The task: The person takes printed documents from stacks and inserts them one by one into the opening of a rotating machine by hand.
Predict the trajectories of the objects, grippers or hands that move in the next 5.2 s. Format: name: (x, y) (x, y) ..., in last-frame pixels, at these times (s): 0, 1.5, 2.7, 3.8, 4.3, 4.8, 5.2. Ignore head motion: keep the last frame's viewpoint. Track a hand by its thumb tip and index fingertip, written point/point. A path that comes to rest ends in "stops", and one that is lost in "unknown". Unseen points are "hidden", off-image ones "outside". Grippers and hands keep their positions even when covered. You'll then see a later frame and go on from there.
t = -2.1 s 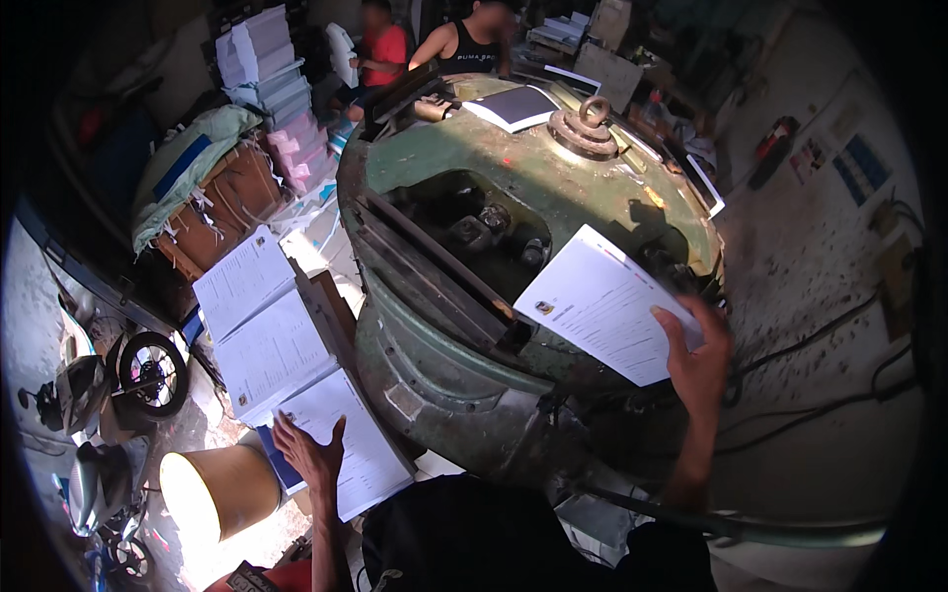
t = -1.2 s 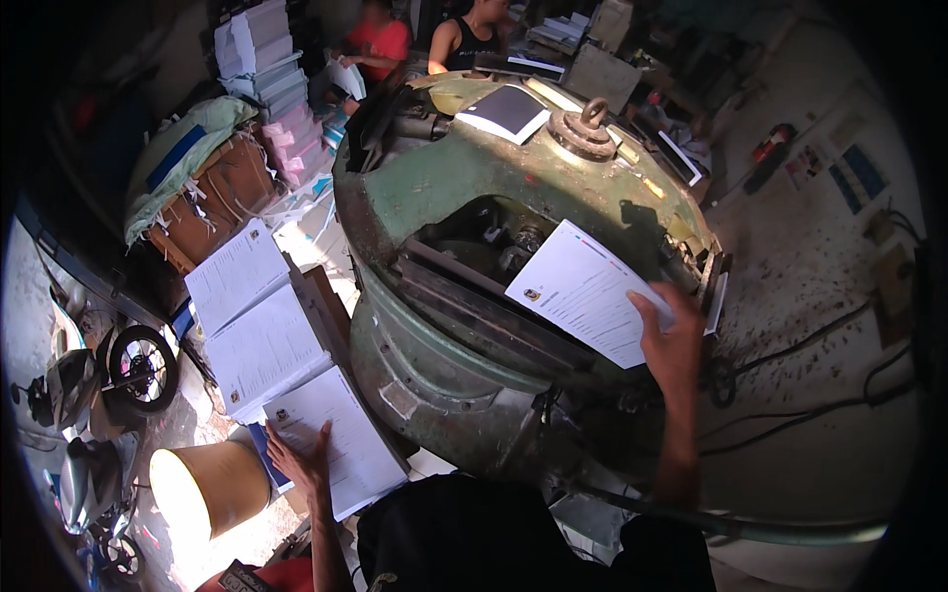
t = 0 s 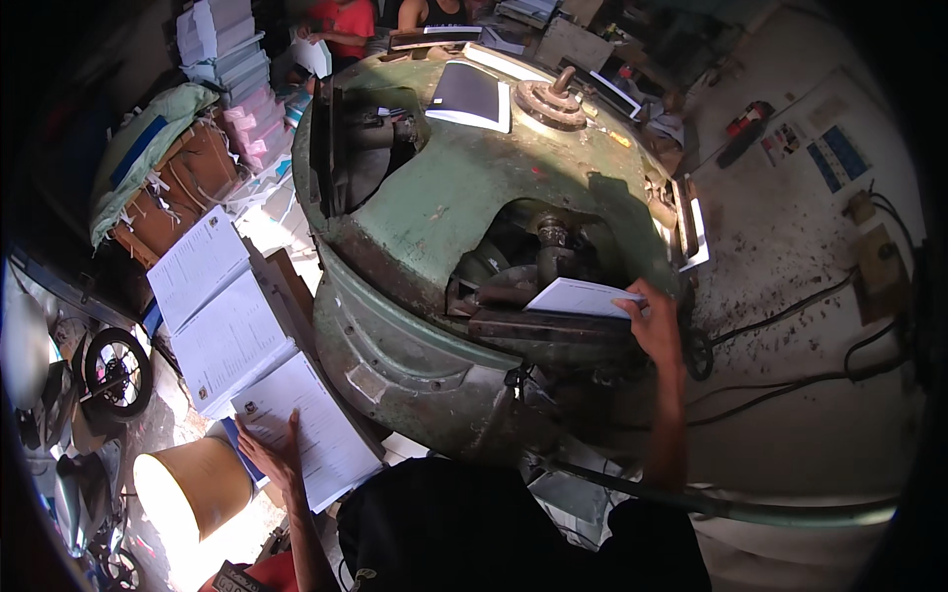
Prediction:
printed white document: (308, 429) (516, 380) (561, 266) (565, 294) (590, 299) (582, 319) (593, 328)
printed white document: hidden (308, 428) (308, 428) (308, 428) (308, 428) (311, 428) (351, 388)
left hand: (294, 415)/(234, 414) (409, 414)/(396, 400) (288, 422)/(249, 427) (286, 421)/(248, 426) (285, 422)/(248, 428) (277, 425)/(246, 424) (316, 436)/(285, 410)
right hand: (622, 299)/(631, 296) (572, 400)/(552, 324) (611, 268)/(617, 256) (603, 297)/(612, 290) (626, 300)/(633, 293) (622, 312)/(624, 302) (600, 315)/(605, 289)

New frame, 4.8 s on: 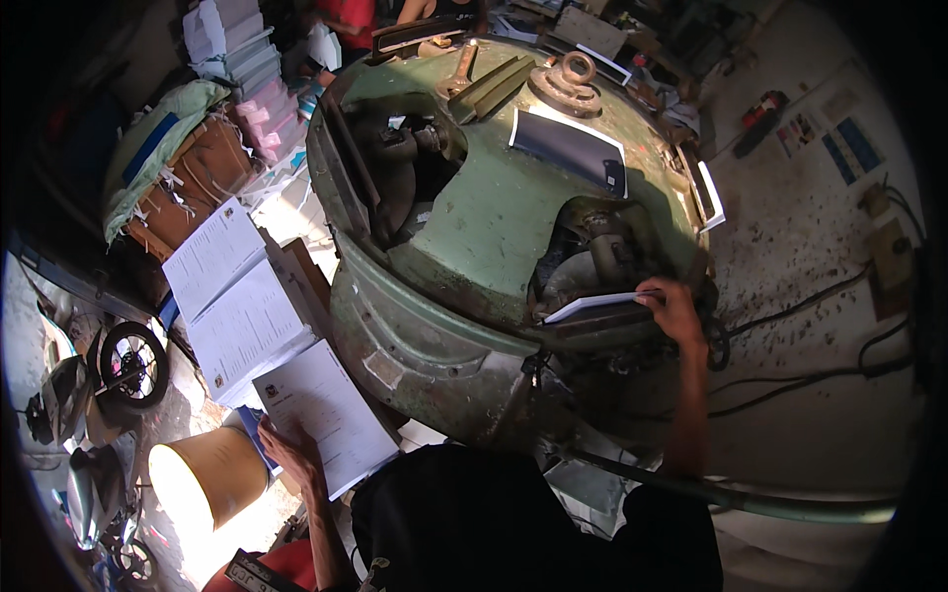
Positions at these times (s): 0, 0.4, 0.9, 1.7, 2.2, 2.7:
printed white document: (326, 416) (366, 373) (573, 285) (628, 266) (629, 269) (595, 261)
printed white document: (246, 326) (246, 326) (246, 326) (246, 326) (249, 319) (245, 362)
left hand: (292, 412)/(261, 412) (330, 421)/(300, 395) (404, 377)/(359, 347) (230, 362)/(227, 379) (221, 364)/(207, 364) (178, 396)/(166, 384)
right hand: (639, 299)/(641, 289) (617, 300)/(622, 274) (637, 302)/(635, 281) (682, 270)/(683, 266) (691, 270)/(693, 267) (648, 262)/(653, 249)

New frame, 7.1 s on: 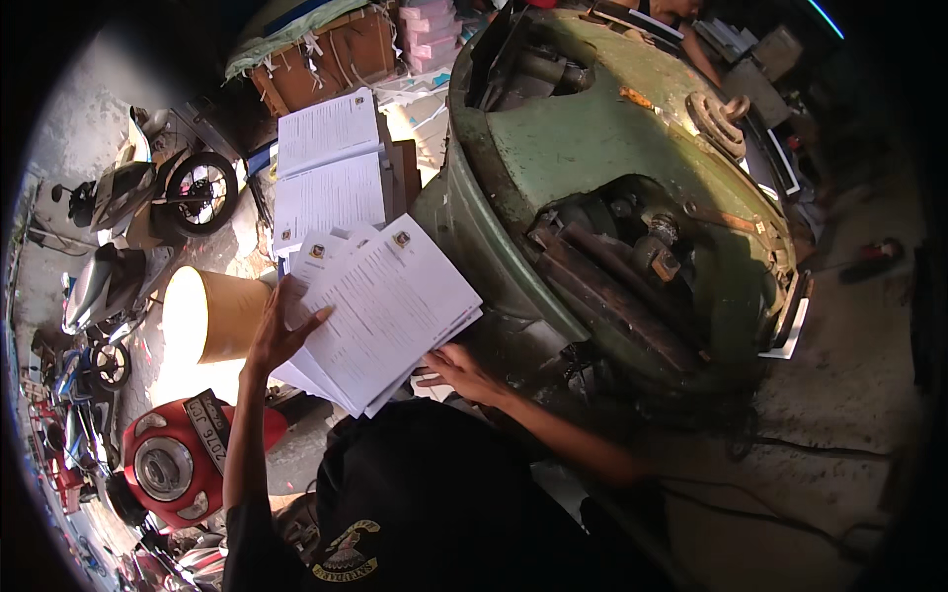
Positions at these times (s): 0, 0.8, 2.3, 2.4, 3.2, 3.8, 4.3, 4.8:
printed white document: (388, 308) (367, 281) (708, 262) (714, 272) (707, 290) (673, 281) (676, 314) (687, 335)
printed white document: hidden hidden (335, 263) (335, 263) (325, 282) (325, 280) (329, 280) (337, 274)
left hand: (323, 315)/(294, 281) (346, 317)/(286, 271) (395, 380)/(425, 321) (394, 374)/(423, 315) (289, 275)/(238, 262) (306, 270)/(250, 230) (310, 270)/(251, 228) (277, 230)/(264, 215)
right hand: (425, 351)/(415, 353) (393, 305)/(405, 276) (743, 321)/(748, 328) (748, 326)/(753, 333) (747, 322)/(759, 320) (711, 303)/(721, 311) (703, 331)/(711, 335) (713, 349)/(720, 342)

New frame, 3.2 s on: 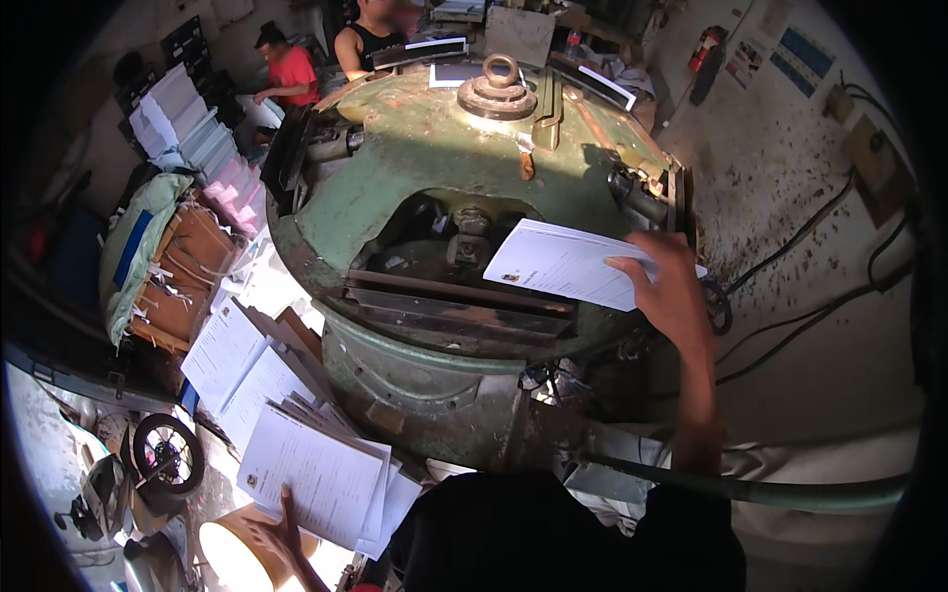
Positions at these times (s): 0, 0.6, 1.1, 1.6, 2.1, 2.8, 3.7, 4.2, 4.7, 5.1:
printed white document: (570, 265) (543, 277) (571, 290) (595, 293) (594, 311) hidden hidden hidden hidden hidden
printed white document: (311, 472) (309, 472) (312, 470) (313, 466) (357, 440) (551, 298) (595, 280) (544, 271) (553, 289) (575, 291)
printed white document: hidden hidden hidden hidden (255, 453) (255, 453) (318, 468) (313, 471) (316, 465) (318, 464)
left hand: (281, 487)/(239, 502) (290, 476)/(228, 475) (293, 474)/(227, 473) (247, 468)/(229, 461) (318, 477)/(301, 461) (254, 427)/(240, 428) (302, 469)/(252, 493) (299, 467)/(250, 476) stops
right hand: (622, 259)/(631, 246) (585, 266)/(599, 262) (602, 283)/(611, 279) (624, 284)/(625, 272) (624, 279)/(620, 276) (614, 299)/(620, 289) (645, 286)/(655, 276) (595, 262)/(604, 248) (582, 290)/(588, 283) (606, 287)/(613, 278)

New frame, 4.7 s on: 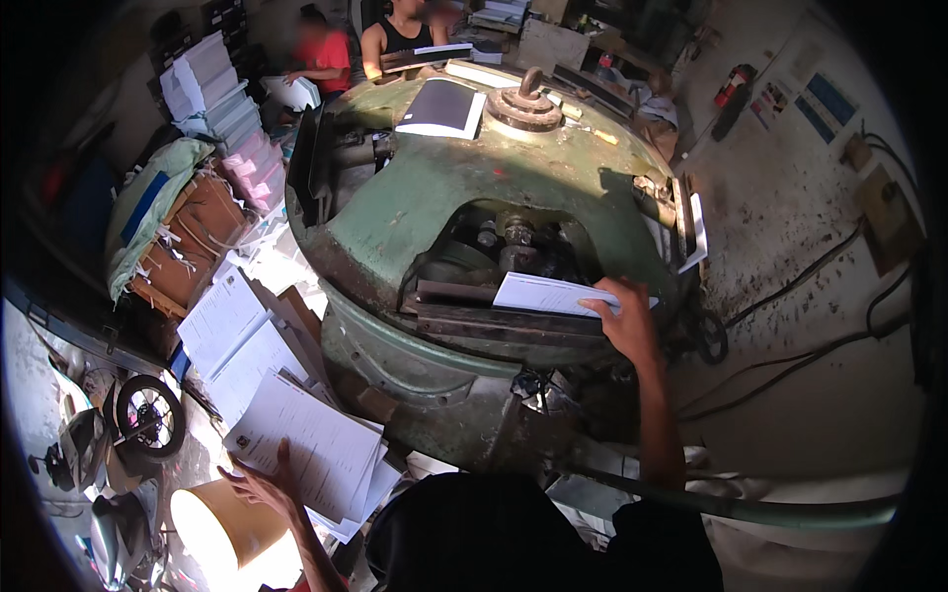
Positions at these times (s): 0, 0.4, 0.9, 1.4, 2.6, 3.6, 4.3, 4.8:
printed white document: (560, 296) (580, 301) (594, 302) (593, 312) hidden hidden hidden hidden
printed white document: (304, 444) (305, 443) (305, 442) (303, 443) (607, 259) (517, 269) (561, 290) (588, 295)
left hand: (281, 444)/(228, 451) (280, 444)/(227, 448) (281, 445)/(228, 447) (248, 448)/(229, 446) (291, 456)/(223, 455) (273, 420)/(228, 433) stops
right hand: (588, 300)/(594, 293) (611, 299)/(619, 292) (627, 297)/(632, 287) (630, 297)/(629, 287) (673, 280)/(680, 264) (563, 271)/(570, 262) (597, 290)/(605, 285) (620, 288)/(626, 283)

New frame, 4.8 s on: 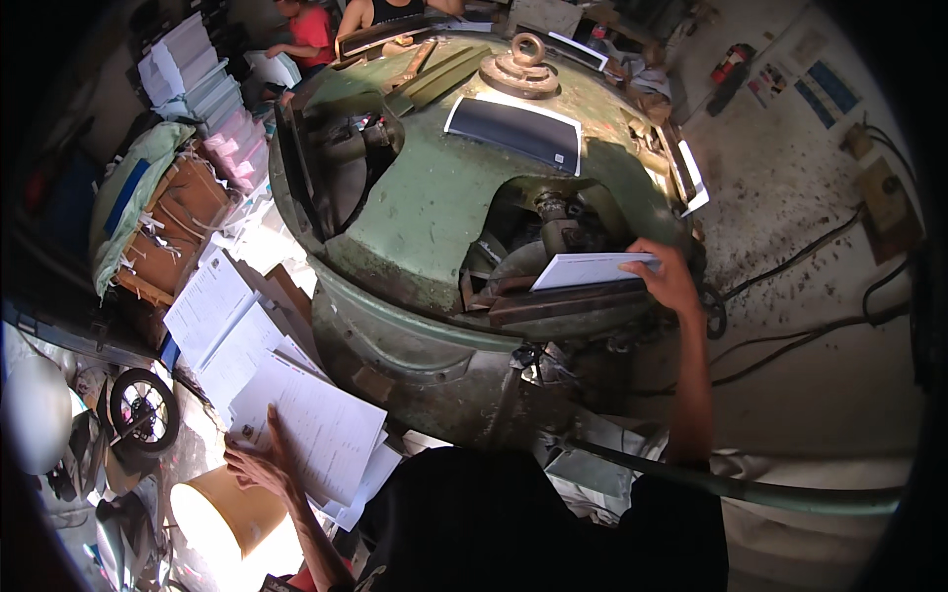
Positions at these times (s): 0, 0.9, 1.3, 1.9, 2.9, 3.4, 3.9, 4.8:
printed white document: (592, 271) (591, 278) (671, 272) (671, 272) hidden hidden hidden hidden
printed white document: (308, 425) (297, 414) (368, 355) (436, 314) (551, 233) (555, 235) (571, 270) (597, 287)
left hand: (273, 413)/(229, 436) (225, 422)/(206, 413) (272, 365)/(251, 333) (355, 382)/(323, 348) (292, 432)/(225, 405) (295, 435)/(229, 409) (292, 432)/(229, 405) (248, 416)/(245, 402)
right hand: (624, 264)/(630, 259) (634, 258)/(628, 245) (539, 309)/(522, 273) (498, 307)/(512, 310) (606, 230)/(610, 217) (608, 230)/(609, 221) (611, 265)/(613, 252) (630, 274)/(628, 265)

